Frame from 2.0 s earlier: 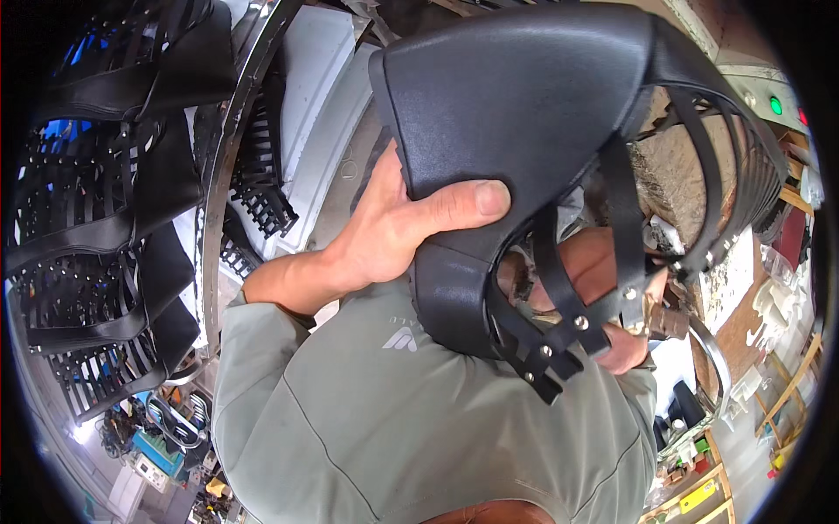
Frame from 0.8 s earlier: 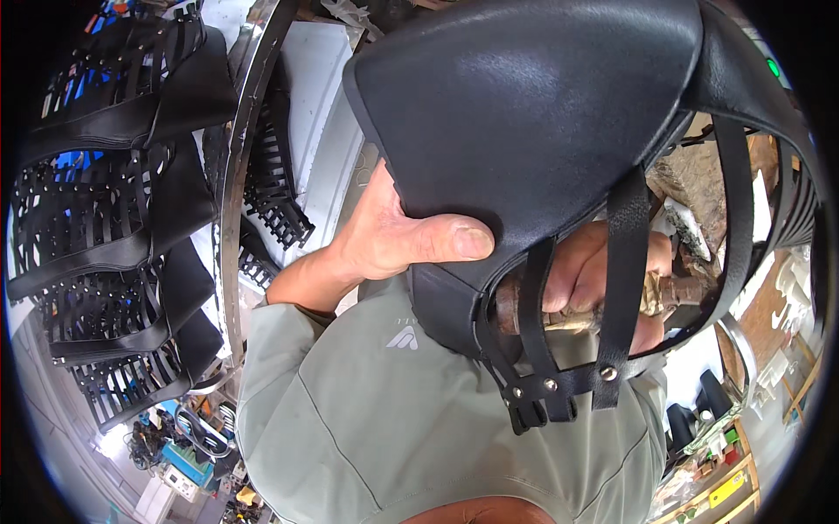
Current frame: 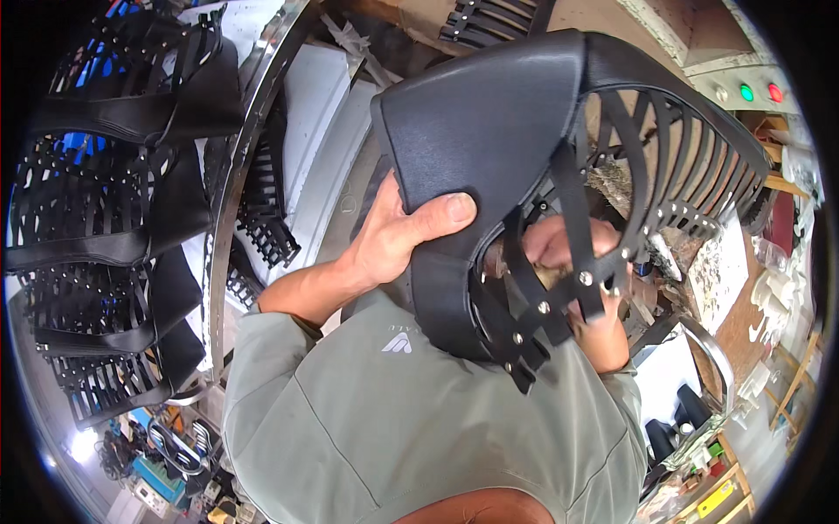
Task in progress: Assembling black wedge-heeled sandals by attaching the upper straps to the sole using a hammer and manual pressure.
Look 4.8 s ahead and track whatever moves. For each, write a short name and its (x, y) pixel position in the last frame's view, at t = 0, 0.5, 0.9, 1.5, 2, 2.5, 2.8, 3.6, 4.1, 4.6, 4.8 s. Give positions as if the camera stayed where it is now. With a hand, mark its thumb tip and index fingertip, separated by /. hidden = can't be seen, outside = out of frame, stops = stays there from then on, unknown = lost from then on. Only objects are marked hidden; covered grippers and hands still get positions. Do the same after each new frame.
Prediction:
black strappy wedge sandal: (531, 183) (509, 48) (567, 51) (565, 131) outside (644, 28) (650, 72) (542, 79) (569, 89) (540, 3) (594, 139)
wooden-handled hammer: (557, 275) (667, 131) (677, 163) stops
left hand: (478, 198)/(493, 159) (408, 61)/(479, 48) (444, 54)/(532, 56) (386, 118)/(484, 110) (537, 184)/(471, 73) (568, 180)/(581, 98) (637, 117)/(575, 102) (579, 125)/(585, 96) (573, 215)/(517, 65) (526, 47)/outside (521, 159)/(527, 56)
right hand: (568, 303)/(551, 257) (663, 131)/(667, 107) (512, 287)/(628, 169) (582, 406)/(690, 354) (547, 276)/(644, 199) (574, 157)/(661, 148) (570, 164)/(671, 160) (524, 192)/(603, 150) (517, 192)/(613, 160) (656, 175)/(657, 158) (658, 183)/(676, 149)

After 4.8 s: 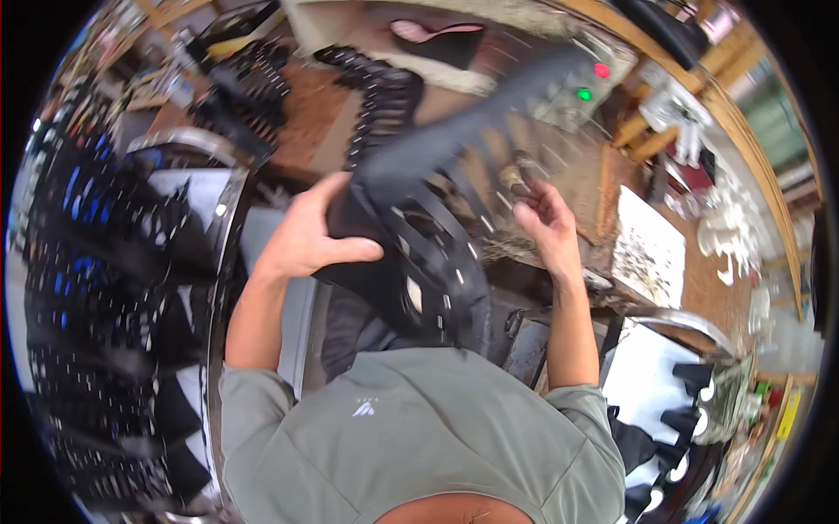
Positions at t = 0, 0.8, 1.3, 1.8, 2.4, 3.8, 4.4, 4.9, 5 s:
black strappy wedge sandal: (426, 216) (488, 330) (463, 282) (382, 156) (483, 104) outside stops
black strappy sandal upper: (236, 121) (236, 121) (236, 121) (236, 121) (236, 121) (236, 121) (222, 124) (188, 17) outside
black strappy sandal upper: (256, 76) (256, 76) (256, 76) (256, 76) hidden (244, 65) (236, 89) stops
left hand: (379, 251)/(370, 184) (424, 359)/(418, 272) (410, 299)/(408, 221) (407, 259)/(381, 195) (312, 104)/(341, 90) (312, 217)/(315, 219) (314, 213)/(318, 216) (306, 221)/(311, 225) (307, 185)/(312, 192)
right hand: (512, 216)/(521, 182) (501, 277)/(438, 282) (471, 205)/(446, 178) (498, 242)/(488, 203) (597, 175)/(591, 155) (235, 93)/(240, 76) (217, 130)/(217, 107) (202, 1)/outside outside

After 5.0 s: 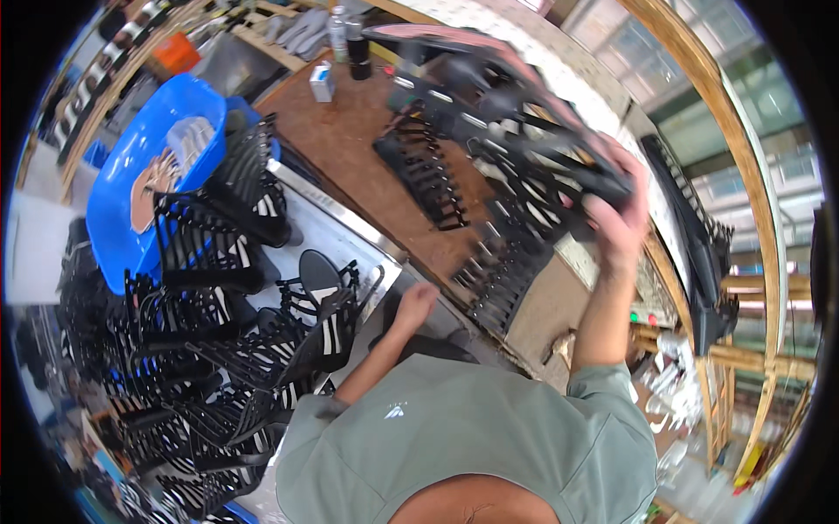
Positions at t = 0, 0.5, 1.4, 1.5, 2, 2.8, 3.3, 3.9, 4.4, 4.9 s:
black strappy sandal upper: (518, 138) (567, 332) (480, 365) (475, 377) (470, 397) (482, 372) (487, 369) (484, 373) (487, 375) (481, 372)
black strappy sandal upper: (505, 269) (518, 267) (532, 279) stops
left hand: (437, 290)/(435, 290) (504, 183)/(503, 191) (474, 393)/(475, 376) (477, 396)/(478, 379) (477, 402)/(483, 388) (506, 366)/(516, 345) (513, 361)/(524, 343) (507, 366)/(519, 347) (513, 370)/(525, 352) (507, 368)/(517, 348)
right hand: (580, 203)/(599, 149) (598, 329)/(597, 324) (529, 306)/(548, 295) (514, 331)/(535, 316) (494, 370)/(496, 363) (556, 442)/(563, 442) outside (565, 512)/(565, 523) outside outside

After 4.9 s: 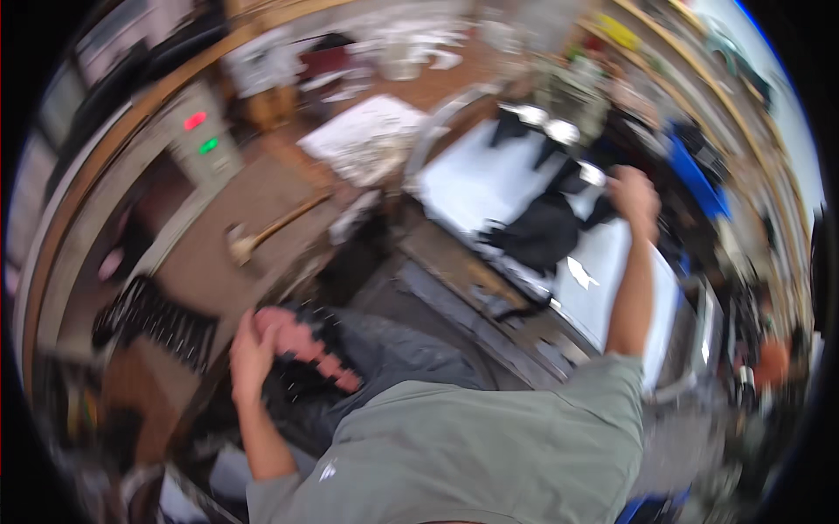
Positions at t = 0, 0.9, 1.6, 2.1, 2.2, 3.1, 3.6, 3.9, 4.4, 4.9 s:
black strappy sandal upper: (304, 351) (285, 358) (264, 391) (214, 361) (221, 349) (300, 251) (279, 289) (273, 291) (277, 281) (257, 289)
black wedge sole: (127, 249) (127, 249) (164, 261) (167, 336) (167, 336) (204, 293) (170, 289) (162, 287) (174, 273) (166, 270)
black wedge sole: (607, 206) (301, 153) stops
left hand: (272, 326)/(251, 310) (261, 358)/(261, 355) (254, 388)/(257, 379) (190, 370)/(169, 350) (197, 365)/(163, 336) (177, 314)/(165, 322) (164, 283)/(155, 274) (171, 293)/(156, 265) (168, 265)/(157, 259) (195, 277)/(164, 253)
right hand: (614, 186)/(621, 181) (203, 209)/(200, 188) (205, 232)/(195, 209) (275, 356)/(239, 311) (257, 330)/(232, 287) (263, 270)/(259, 264) (251, 295)/(250, 288) (245, 295)/(246, 291) (253, 278)/(253, 273) (269, 288)/(257, 286)

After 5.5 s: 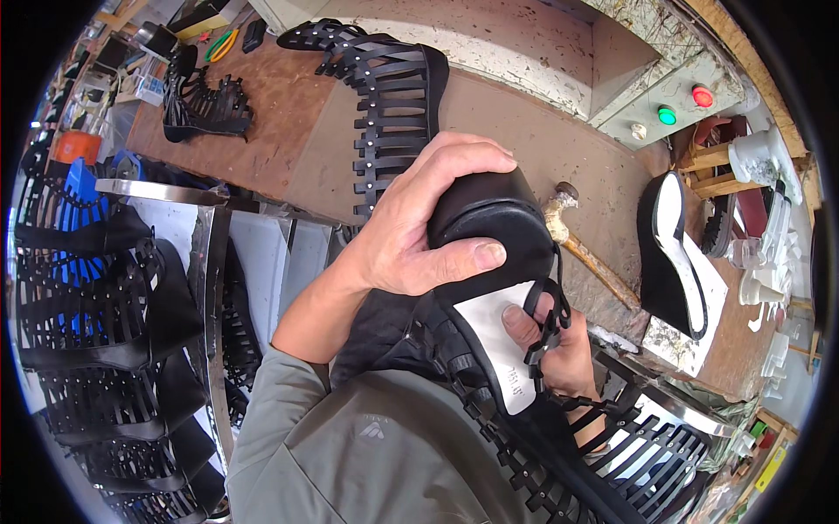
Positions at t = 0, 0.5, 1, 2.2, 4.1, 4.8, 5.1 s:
black strappy sandal upper: (518, 373) (514, 368) (516, 376) (537, 379) (556, 431) (449, 501) (466, 504)
black wedge sole: (485, 207) (494, 213) (506, 222) (510, 230) (441, 377) (382, 443) (384, 435)
left hand: (500, 266)/(507, 163) (500, 273)/(516, 174) (491, 267)/(501, 182) (487, 308)/(534, 191) (437, 344)/(422, 292) (364, 462)/(406, 374) (385, 477)/(422, 386)
right hand: (504, 316)/(504, 311) (504, 314)/(501, 307) (505, 337)/(498, 311) (528, 281)/(524, 306) (530, 381)/(528, 336) (429, 452)/(451, 424) (437, 435)/(448, 421)

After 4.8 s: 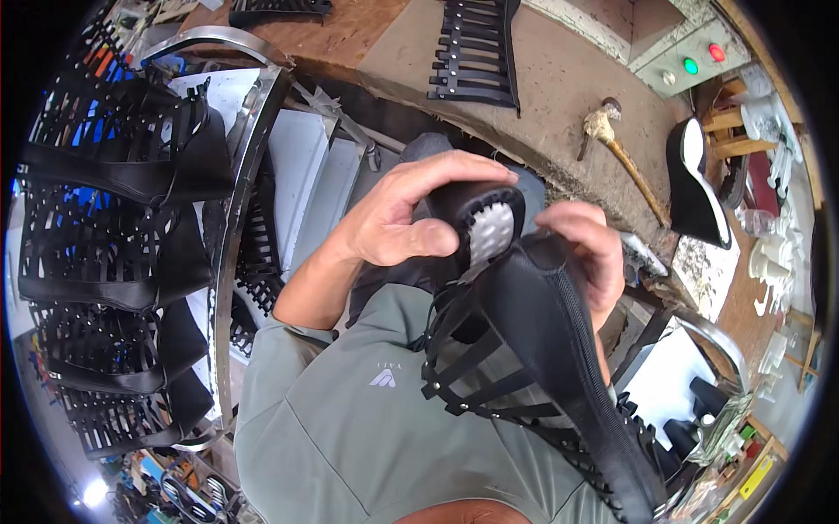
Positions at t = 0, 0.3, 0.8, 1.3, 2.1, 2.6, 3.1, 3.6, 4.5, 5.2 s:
black strappy sandal upper: (537, 341) (560, 341) (569, 351) (580, 377) (605, 359) (633, 244) (611, 263) (589, 248) (306, 235) (328, 334)
black wedge sole: (478, 229) (478, 228) (487, 256) (491, 292) (523, 290) (485, 256) (467, 267) (453, 290) (484, 232) (483, 244)
left hand: (454, 255)/(496, 176) (461, 304)/(512, 189) (470, 332)/(524, 211) (506, 361)/(534, 243) (544, 321)/(558, 236) (564, 170)/(540, 156) (528, 243)/(525, 155) (519, 223)/(496, 160) (453, 182)/(469, 137) (426, 234)/(449, 185)
right hand: (519, 264)/(549, 219) (523, 253)/(547, 215) (529, 275)/(558, 242) (538, 304)/(559, 268) (575, 280)/(555, 227) (603, 149)/(565, 135) (533, 194)/(523, 198) (510, 229)/(510, 211) (468, 243)/(493, 147) (471, 289)/(483, 168)

